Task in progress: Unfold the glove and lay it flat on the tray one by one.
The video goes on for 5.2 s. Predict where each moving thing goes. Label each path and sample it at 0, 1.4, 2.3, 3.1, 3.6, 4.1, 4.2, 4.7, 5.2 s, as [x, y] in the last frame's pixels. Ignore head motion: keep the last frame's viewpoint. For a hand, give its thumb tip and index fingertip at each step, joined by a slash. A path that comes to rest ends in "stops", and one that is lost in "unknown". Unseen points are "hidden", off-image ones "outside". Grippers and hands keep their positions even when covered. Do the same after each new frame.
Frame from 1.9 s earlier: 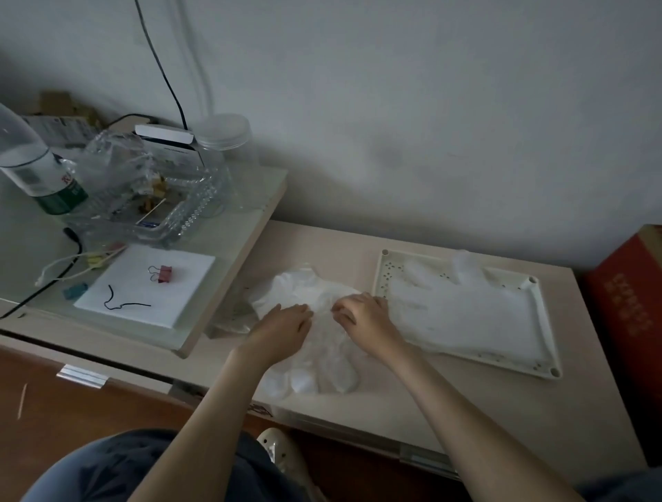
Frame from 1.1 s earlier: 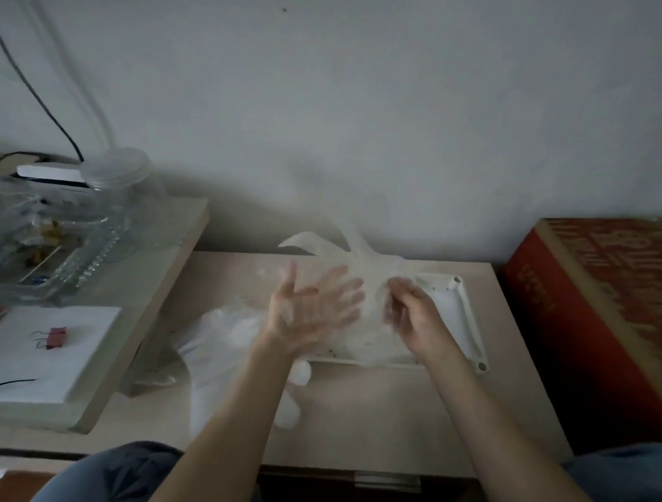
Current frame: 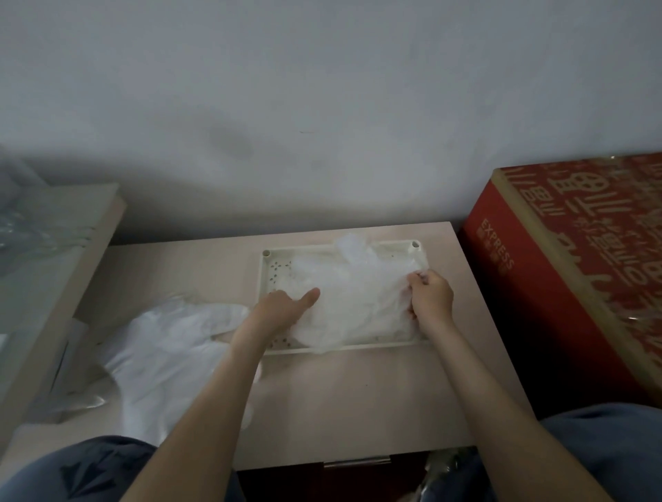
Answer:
clear plastic glove: [171, 362] [171, 362] [182, 361] [226, 317] [350, 287] [351, 296] [350, 297] [344, 298] [352, 295]
left hand: [317, 288]/[298, 319] [352, 314]/[343, 278] [244, 374]/[215, 346] [180, 291]/[229, 285] [280, 243]/[322, 278] [308, 299]/[307, 308] [302, 300]/[299, 304] [274, 280]/[276, 284] [324, 306]/[313, 271]
right hand: [416, 275]/[410, 284] [370, 299]/[373, 268] [236, 356]/[223, 332] [271, 267]/[251, 278] [391, 264]/[391, 268] [397, 280]/[402, 278] [397, 280]/[402, 275] [403, 275]/[408, 277] [400, 272]/[400, 277]

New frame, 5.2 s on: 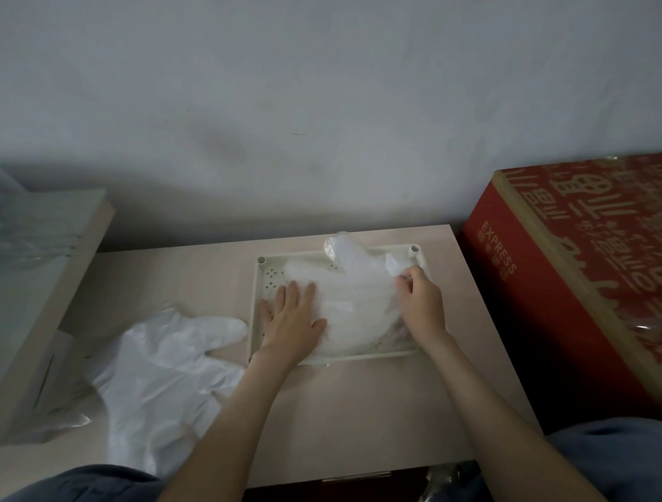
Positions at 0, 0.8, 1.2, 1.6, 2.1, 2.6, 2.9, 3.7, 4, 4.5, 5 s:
clear plastic glove: [350, 302] [338, 269] [338, 301] [347, 304] [347, 302] [343, 314] [343, 314] [343, 314] [343, 314] hidden hidden
clear plastic glove: [155, 378] [155, 378] [155, 378] [155, 378] [155, 378] [169, 379] [172, 389] [129, 346] [213, 329] [345, 298] [359, 299]
left hand: [322, 314]/[310, 278] [301, 266]/[323, 277] [280, 279]/[283, 304] [297, 273]/[290, 268] [340, 319]/[332, 285] [213, 406]/[190, 370] [185, 386]/[181, 383] [148, 324]/[155, 312] unknown
right hand: [399, 277]/[399, 283] [386, 222]/[382, 225] [395, 264]/[391, 273] [403, 278]/[403, 268] [368, 290]/[374, 264] [233, 352]/[220, 319] [203, 371]/[200, 337] [214, 298]/[204, 315] [273, 277]/[229, 305] [393, 269]/[390, 267] [406, 286]/[405, 293]

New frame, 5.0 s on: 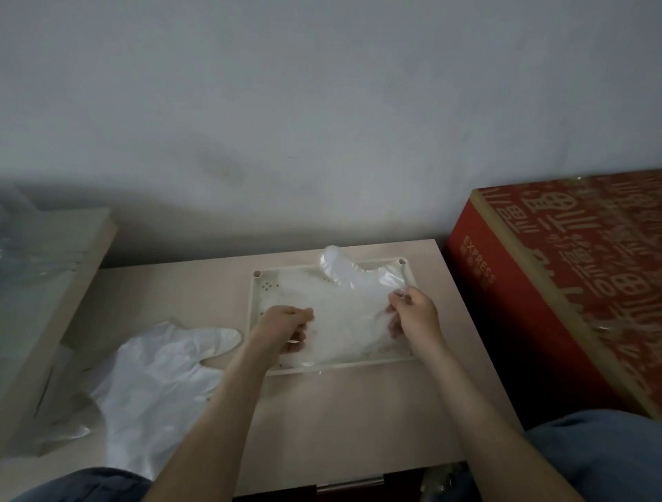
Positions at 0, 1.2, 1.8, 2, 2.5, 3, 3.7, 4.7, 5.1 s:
clear plastic glove: [350, 308] [340, 314] [347, 308] [343, 309] [334, 318] stops
clear plastic glove: [155, 388] [155, 388] [155, 388] [155, 388] [155, 388] [182, 384] [191, 331] [190, 373] [214, 344]
left hand: [315, 312]/[313, 320] [289, 306]/[286, 314] [343, 334]/[340, 297] [340, 336]/[337, 305] [270, 320]/[274, 291] [203, 401]/[190, 369] [145, 310]/[174, 322] [118, 377]/[127, 384] [99, 343]/[83, 308]
right hand: [394, 297]/[394, 303] [394, 301]/[395, 310] [388, 303]/[398, 293] [358, 303]/[357, 273] [320, 317]/[322, 283] [232, 365]/[222, 338] [235, 308]/[237, 302] [245, 328]/[246, 344] [248, 293]/[237, 305]

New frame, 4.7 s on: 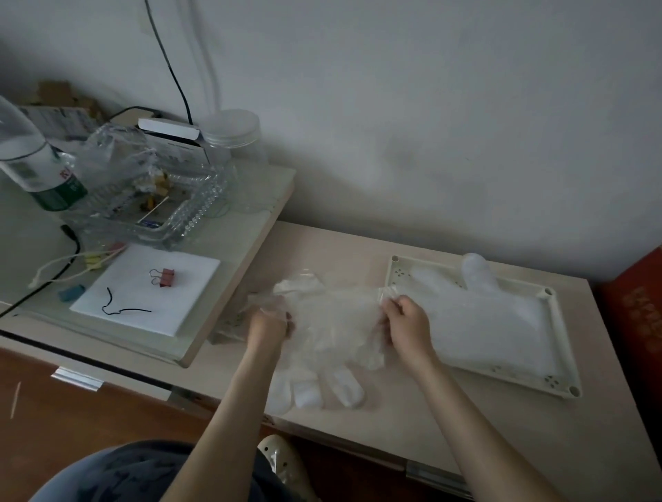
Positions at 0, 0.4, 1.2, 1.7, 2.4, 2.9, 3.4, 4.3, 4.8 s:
clear plastic glove: [331, 323] [370, 305] [510, 312] [503, 318] [497, 315] [495, 316] [496, 314] [485, 320] [493, 318]
left hand: [281, 305]/[290, 313] [297, 271]/[292, 240] [455, 309]/[453, 314] [452, 277]/[446, 304] [440, 298]/[438, 311] [443, 304]/[440, 313] [457, 350]/[459, 353] [399, 318]/[397, 326] [464, 340]/[463, 307]
right hand: [386, 302]/[385, 316] [413, 270]/[402, 278] [566, 293]/[550, 294] [554, 309]/[543, 317] [551, 310]/[538, 318] [558, 311]/[546, 322] [558, 311]/[547, 324] [542, 316]/[533, 328] [539, 313]/[533, 323]

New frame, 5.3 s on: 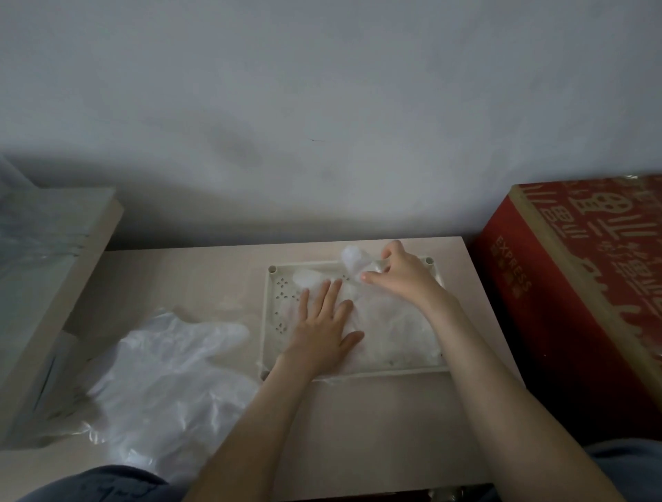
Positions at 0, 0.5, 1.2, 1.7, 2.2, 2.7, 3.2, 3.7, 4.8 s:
clear plastic glove: [165, 385] [165, 385] [165, 385] [165, 385] [167, 405] [186, 344] [252, 391] [313, 337] [365, 319]
left hand: [360, 328]/[349, 297] [364, 330]/[356, 289] [365, 329]/[355, 289] [217, 351]/[185, 326] [133, 378]/[134, 400] [90, 350]/[136, 351] [263, 353]/[271, 353] [286, 365]/[321, 327] [316, 308]/[319, 310]
right hand: [361, 274]/[383, 260] [348, 271]/[348, 275] [365, 315]/[359, 284] [274, 334]/[251, 315] [240, 361]/[216, 344] [214, 329]/[204, 326] [375, 261]/[323, 274] [359, 303]/[340, 307] [429, 298]/[420, 295]

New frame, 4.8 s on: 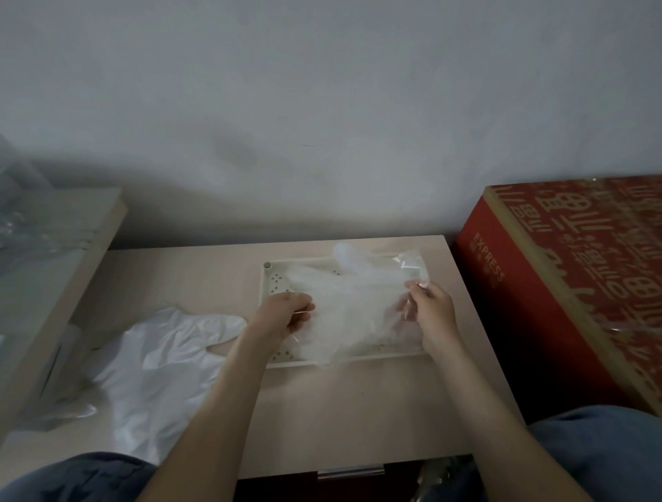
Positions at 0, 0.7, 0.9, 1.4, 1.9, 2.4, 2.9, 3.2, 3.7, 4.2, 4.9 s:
clear plastic glove: [354, 307] [362, 282] [356, 299] [344, 308] [355, 301] [346, 305] [349, 310] [349, 310] [349, 310] [349, 310] hidden
clear plastic glove: [160, 373] [160, 373] [160, 373] [160, 373] [160, 373] [160, 373] [160, 373] [174, 383] [171, 383] [168, 349] [324, 313]
left hand: [309, 299]/[311, 300] [338, 319]/[344, 329] [327, 326]/[326, 333] [297, 326]/[282, 318] [336, 331]/[330, 296] [333, 322]/[318, 289] [204, 398]/[184, 365] [168, 377]/[169, 378] [208, 381]/[200, 368] [164, 330]/[164, 348] [291, 277]/[310, 293]
right hand: [412, 288]/[404, 286] [409, 265]/[401, 260] [407, 285]/[404, 298] [403, 302]/[398, 306] [399, 294]/[408, 270] [361, 311]/[370, 281] [249, 360]/[238, 315] [212, 372]/[212, 333] [250, 341]/[249, 318] [242, 319]/[245, 302] [377, 270]/[369, 278]

